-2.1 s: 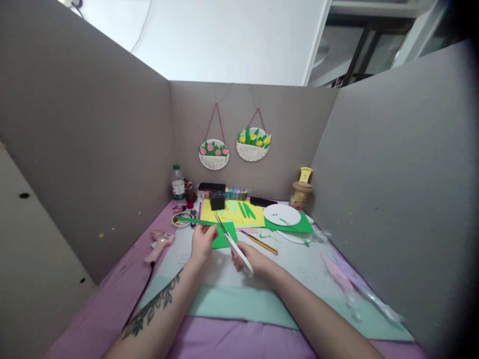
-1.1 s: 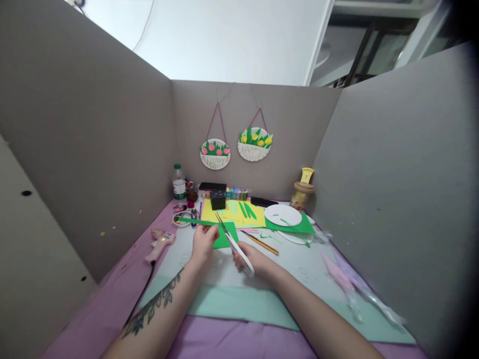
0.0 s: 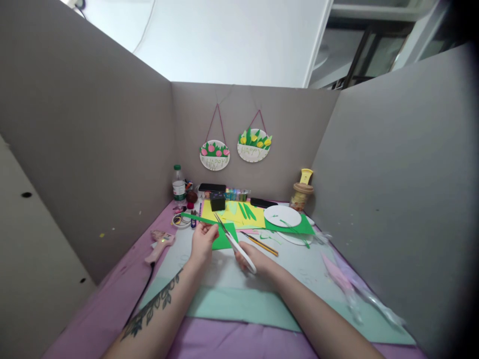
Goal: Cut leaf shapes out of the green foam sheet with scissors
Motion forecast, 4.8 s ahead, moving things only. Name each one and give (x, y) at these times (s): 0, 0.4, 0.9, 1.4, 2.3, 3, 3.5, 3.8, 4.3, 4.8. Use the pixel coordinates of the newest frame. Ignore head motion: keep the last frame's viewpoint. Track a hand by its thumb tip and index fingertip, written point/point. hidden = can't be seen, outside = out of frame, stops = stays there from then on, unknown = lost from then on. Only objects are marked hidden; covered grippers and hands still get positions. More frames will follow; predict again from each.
white-handled scissors: (234, 243) (235, 243) (235, 243) (235, 242) (236, 244) (235, 245) (235, 245) (235, 245) (235, 245) (261, 230)
long green foam strip: (202, 220) (203, 219) (203, 218) (204, 216) (209, 216) (210, 216) (212, 217) (211, 217) (204, 213) (234, 234)
left hand: (218, 224)/(212, 225) (219, 225)/(212, 226) (218, 225)/(212, 226) (218, 225)/(211, 226) (216, 225)/(215, 230) (217, 225)/(214, 232) (219, 227)/(216, 234) (219, 227)/(217, 233) (214, 224)/(212, 230) (227, 242)/(228, 247)
right hand: (234, 261)/(237, 257) (237, 260)/(239, 258) (235, 258)/(240, 258) (237, 258)/(241, 258) (239, 259)/(243, 258) (241, 262)/(241, 259) (241, 262)/(240, 259) (241, 262)/(241, 258) (242, 266)/(240, 260) (251, 231)/(248, 234)

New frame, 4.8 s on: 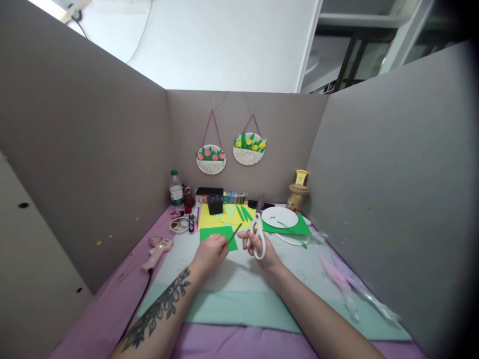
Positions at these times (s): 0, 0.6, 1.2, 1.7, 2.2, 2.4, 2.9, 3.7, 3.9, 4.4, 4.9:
white-handled scissors: (257, 232) (262, 228) (251, 233) (233, 248) stops
long green foam strip: (232, 237) (233, 246) (220, 234) (194, 223) (200, 227) (201, 227) (201, 227) (200, 224) (200, 223) stops
left hand: (224, 246)/(226, 250) (233, 242)/(234, 251) (229, 242)/(222, 248) (203, 224)/(201, 230) (212, 227)/(210, 235) stops
right hand: (248, 233)/(245, 237) (248, 245)/(241, 245) (241, 254)/(239, 251) (236, 266)/(236, 258) (232, 267)/(234, 259) (231, 267)/(235, 259) (234, 268)/(236, 259) (232, 262)/(237, 259) (233, 263)/(239, 260) stops

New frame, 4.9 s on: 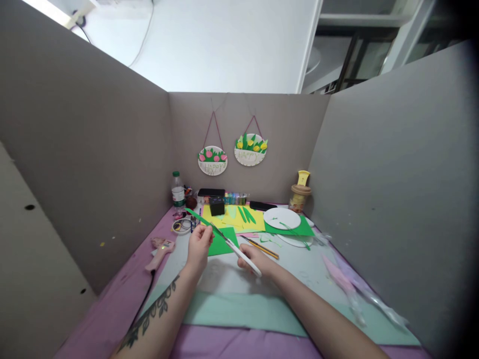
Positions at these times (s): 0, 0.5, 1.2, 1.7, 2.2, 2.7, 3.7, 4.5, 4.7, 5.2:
long green foam strip: (205, 222) (207, 221) (210, 223) (213, 224) (210, 226) (211, 228) (214, 231) stops

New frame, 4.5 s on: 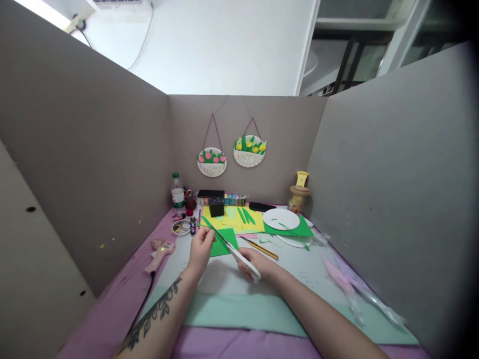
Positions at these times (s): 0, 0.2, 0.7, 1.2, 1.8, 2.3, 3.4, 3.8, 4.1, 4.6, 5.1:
long green foam strip: (216, 233) (216, 233) (215, 234) (216, 235) (218, 236) (219, 237) (221, 240) (220, 242) (223, 244) (224, 250) (223, 254)

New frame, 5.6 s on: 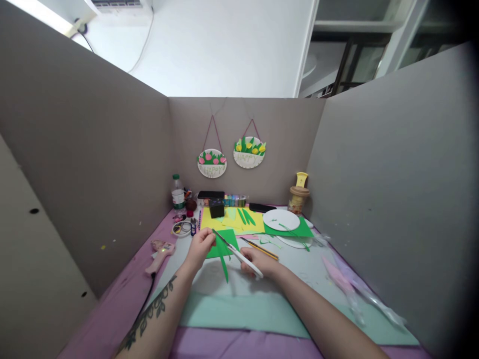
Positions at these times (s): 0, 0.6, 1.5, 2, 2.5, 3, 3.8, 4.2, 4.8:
white-handled scissors: (237, 252) (237, 253) (252, 236) (256, 239) stops
long green foam strip: (222, 257) (220, 261) (225, 245) (235, 252) (236, 250) (235, 252) (235, 256) (223, 240) (224, 240)
left hand: (214, 237)/(212, 242) (215, 238)/(211, 243) (215, 234)/(213, 238) (226, 239)/(222, 244) (236, 246)/(231, 250) (231, 245)/(225, 252) (235, 248)/(225, 254) (218, 232)/(211, 240) (221, 234)/(212, 244)
right hand: (242, 270)/(244, 264) (242, 270)/(245, 263) (258, 243)/(261, 243) (238, 248)/(235, 251) (234, 256)/(233, 256) (234, 254)/(237, 260) (235, 257)/(238, 261) (241, 250)/(241, 253) (238, 252)/(242, 257)

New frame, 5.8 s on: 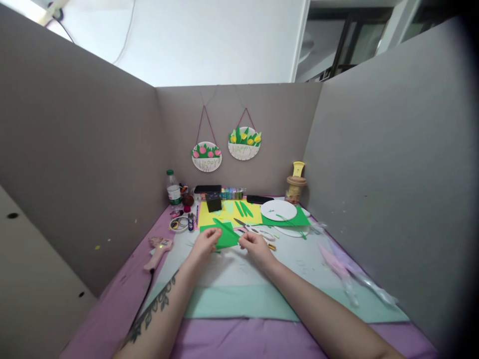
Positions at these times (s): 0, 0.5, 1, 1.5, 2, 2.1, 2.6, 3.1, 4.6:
left hand: (222, 230)/(218, 236) (235, 242)/(227, 248) (225, 233)/(215, 240) (226, 234)/(216, 243) (220, 229)/(212, 236) (217, 228)/(210, 234) (213, 225)/(208, 231) (233, 242)/(225, 249) (200, 221)/(195, 227)

